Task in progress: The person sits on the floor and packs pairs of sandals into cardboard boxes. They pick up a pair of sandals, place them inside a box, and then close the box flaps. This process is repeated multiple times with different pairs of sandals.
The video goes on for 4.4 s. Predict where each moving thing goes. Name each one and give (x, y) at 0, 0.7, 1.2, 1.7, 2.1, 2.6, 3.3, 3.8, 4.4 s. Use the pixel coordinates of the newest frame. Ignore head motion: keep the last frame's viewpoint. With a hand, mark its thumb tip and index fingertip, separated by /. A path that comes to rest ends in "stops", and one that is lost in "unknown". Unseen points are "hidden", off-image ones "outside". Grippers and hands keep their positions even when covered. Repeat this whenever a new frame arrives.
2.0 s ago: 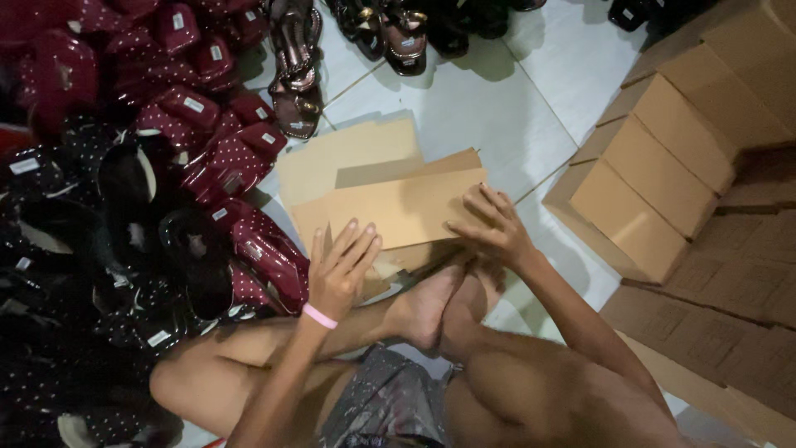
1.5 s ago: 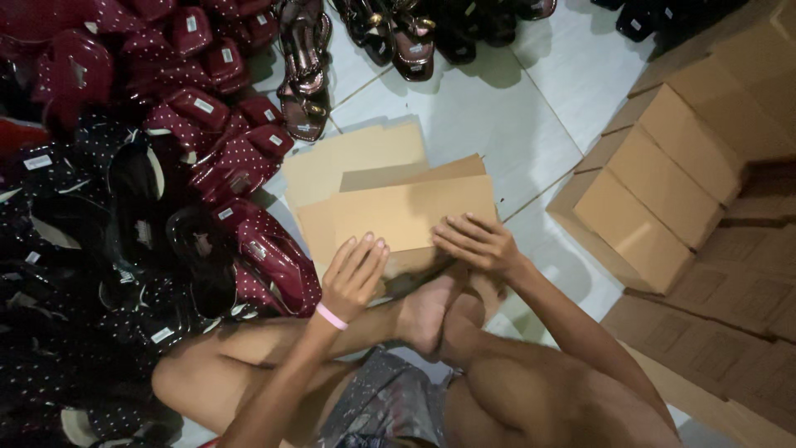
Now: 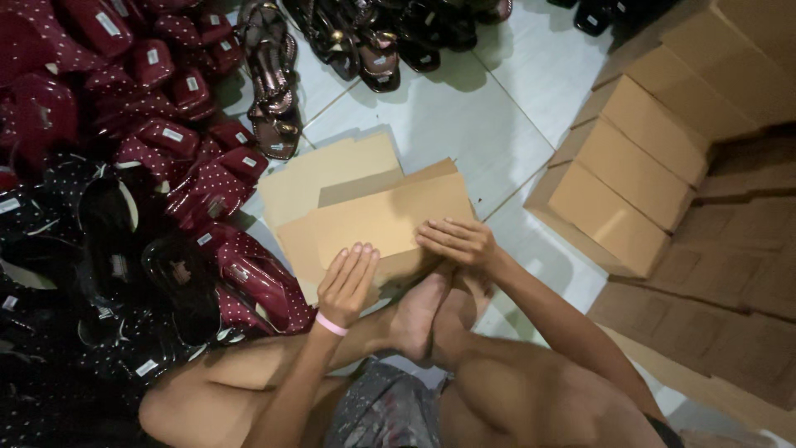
brown cardboard shoe box: (392, 227) (492, 224) (577, 254) (571, 256) stops
brown cardboard shoe box: hidden (453, 221) (453, 221) (371, 238) (371, 229) (367, 224) (383, 231) (364, 215) (396, 212)
left hand: (364, 272)/(373, 253) (411, 276)/(406, 252) (477, 322)/(493, 271) (303, 277)/(261, 245) (329, 262)/(339, 234) (334, 251)/(339, 237) (356, 246)/(333, 246) (261, 211)/(277, 193) (326, 42)/(289, 21)
right hand: (437, 243)/(421, 235) (531, 242)/(535, 206) (574, 280)/(593, 227) (440, 257)/(441, 235) (396, 223)/(401, 203) (427, 240)/(418, 218) (427, 220)/(433, 182) (450, 234)/(474, 222) (472, 251)/(458, 231)

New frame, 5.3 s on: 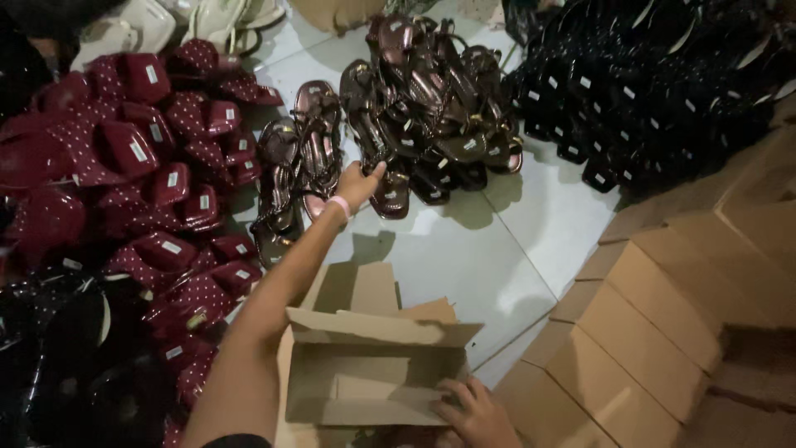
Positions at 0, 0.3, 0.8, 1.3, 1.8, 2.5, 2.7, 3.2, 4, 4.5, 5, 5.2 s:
brown cardboard shoe box: (379, 371) (374, 365) (373, 364) (373, 364) (373, 364) (373, 364) (373, 364) (372, 370) (375, 354) (384, 350) (357, 362) (347, 352)
pair of bronze strappy sandals: (377, 143) (346, 125) (248, 225) (452, 420) (450, 429) (381, 430) (364, 414) (356, 423) stops
left hand: (384, 158)/(362, 155) (362, 155)/(333, 152) (216, 327)/(174, 295) (362, 402)/(367, 364) (335, 417)/(370, 371) (322, 438)/(339, 386) (304, 408)/(317, 379) (285, 405)/(267, 363) (303, 404)/(290, 354) (319, 421)/(291, 357) (335, 373)/(313, 332) (329, 380)/(311, 335)
right hand: (448, 425)/(433, 401) (449, 420)/(433, 403) (481, 441)/(507, 415) (574, 410)/(539, 380) (599, 413)/(572, 383) (468, 388)/(473, 371) (448, 413)/(437, 395) (463, 406)/(456, 367) (445, 387)/(438, 341) (431, 380)/(438, 341) (351, 409)/(345, 394) (313, 352)/(291, 289)

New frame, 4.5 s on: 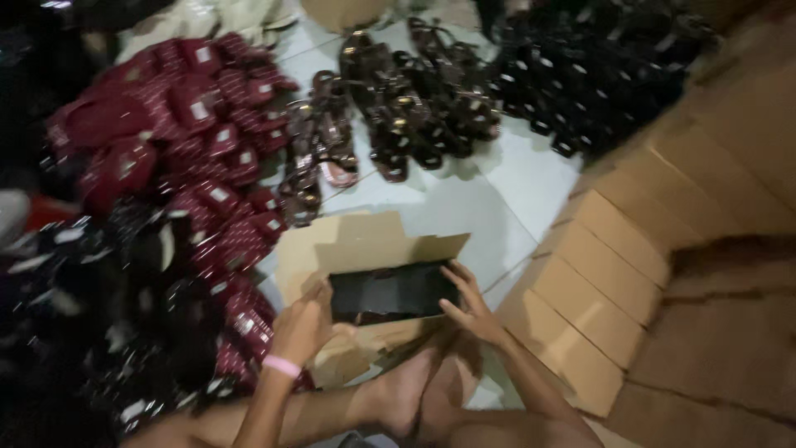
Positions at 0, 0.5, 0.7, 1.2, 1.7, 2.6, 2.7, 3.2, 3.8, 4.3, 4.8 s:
brown cardboard shoe box: (396, 292) (378, 301) (368, 299) (386, 297) (388, 310) (391, 315) (389, 315) (409, 307) (668, 241) (667, 241) (658, 236)
left hand: (351, 332)/(322, 286) (354, 315)/(333, 281) (350, 322)/(332, 283) (345, 335)/(305, 291) (361, 352)/(375, 331) (359, 358)/(372, 339) (360, 359)/(373, 338) (358, 351)/(366, 342) (468, 352)/(497, 356) (470, 346)/(503, 352) (362, 371)/(384, 341)
right hand: (439, 304)/(442, 272) (382, 295)/(381, 264) (344, 265)/(324, 216) (402, 337)/(373, 316) (422, 343)/(395, 318) (439, 341)/(419, 329) (438, 338)/(419, 327) (403, 316)/(398, 272) (649, 267)/(672, 229) (663, 261)/(688, 230) (631, 256)/(633, 238)

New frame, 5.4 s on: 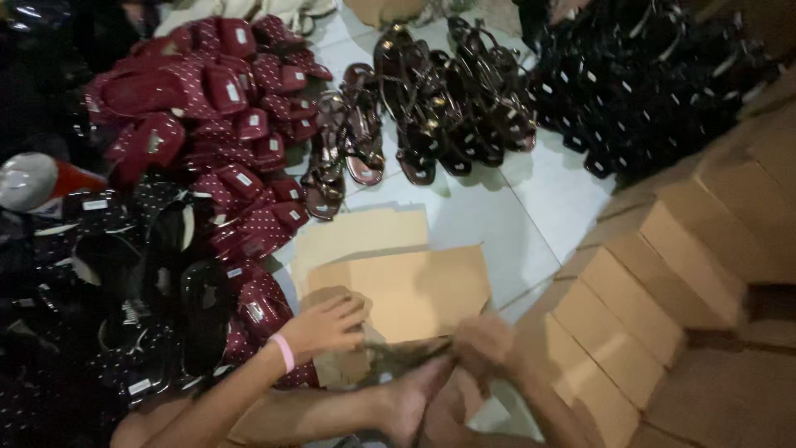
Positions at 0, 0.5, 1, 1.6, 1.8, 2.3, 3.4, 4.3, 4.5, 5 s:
brown cardboard shoe box: (400, 296) (383, 313) (392, 298) (398, 298) (399, 297) (408, 300) (393, 309) (406, 309) (409, 307) (414, 307)
bronze strappy sandal: (398, 87) (398, 87) (398, 87) (398, 87) (398, 87) (398, 87) (398, 87) (373, 69) (349, 89) (345, 96)
left hand: (347, 338)/(360, 333) (313, 310)/(295, 283) (343, 311)/(334, 280) (365, 319)/(375, 309) (363, 316)/(377, 306) (378, 332)/(370, 312) (314, 172)/(316, 188) (388, 95)/(356, 73) (372, 117)/(344, 75) (452, 75)/(411, 61)
right hand: (463, 345)/(458, 333) (420, 317)/(434, 312) (414, 307)/(419, 300) (450, 317)/(451, 300) (447, 316)/(449, 303) (482, 293)/(476, 268) (476, 335)/(469, 319) (471, 330)/(469, 328) stops

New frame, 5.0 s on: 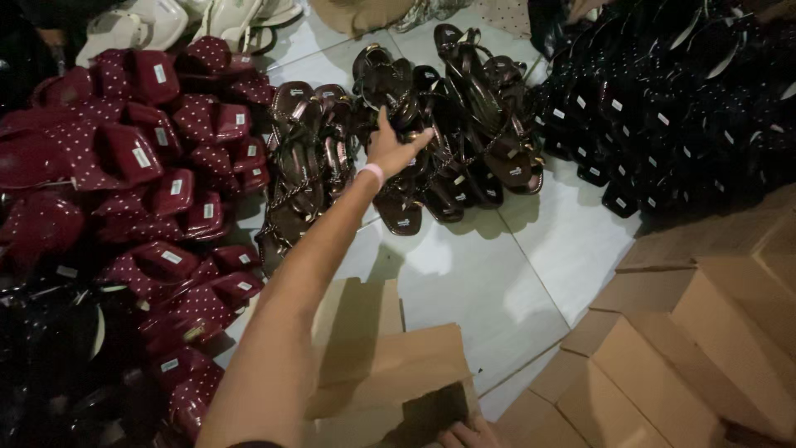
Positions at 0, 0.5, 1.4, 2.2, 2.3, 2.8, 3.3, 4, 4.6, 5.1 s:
brown cardboard shoe box: (386, 396) (381, 400) (388, 392) outside outside outside outside (359, 441) (357, 439) (353, 419)
pair of bronze strappy sandals: (398, 187) (398, 187) (396, 165) outside outside outside outside (376, 439) (360, 417) (360, 417)
bronze strappy sandal: (388, 100) (385, 99) (318, 144) stops
left hand: (432, 132)/(385, 109) (414, 150)/(375, 112) (407, 177)/(374, 170) (267, 373)/(247, 305) outside/(256, 409) outside/(370, 427) outside outside/(320, 444) outside/(275, 401) (282, 425)/(271, 374)
right hand: (449, 432)/(444, 424) (449, 438)/(442, 428) outside/(439, 434) outside/(482, 426) outside/(528, 443) outside (529, 421)/(519, 401) (441, 425)/(440, 406) outside/(451, 401) (436, 437)/(441, 374)

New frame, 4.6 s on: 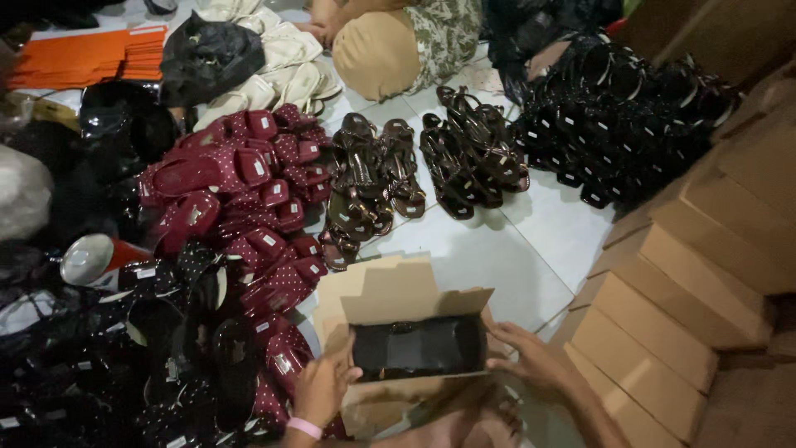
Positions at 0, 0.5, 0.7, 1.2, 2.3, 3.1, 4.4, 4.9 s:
left hand: (356, 370)/(350, 330) (352, 364)/(341, 323) (370, 368)/(347, 323) (379, 375)/(350, 334) (379, 385)/(364, 348) (389, 393)/(403, 373) (386, 392)/(385, 363) (380, 387)/(395, 377)
right hand: (488, 361)/(485, 324) (477, 353)/(473, 306) (476, 346)/(476, 304) (466, 356)/(483, 313) (455, 385)/(419, 357) (473, 388)/(438, 362) (456, 382)/(440, 368) (438, 391)/(422, 363)

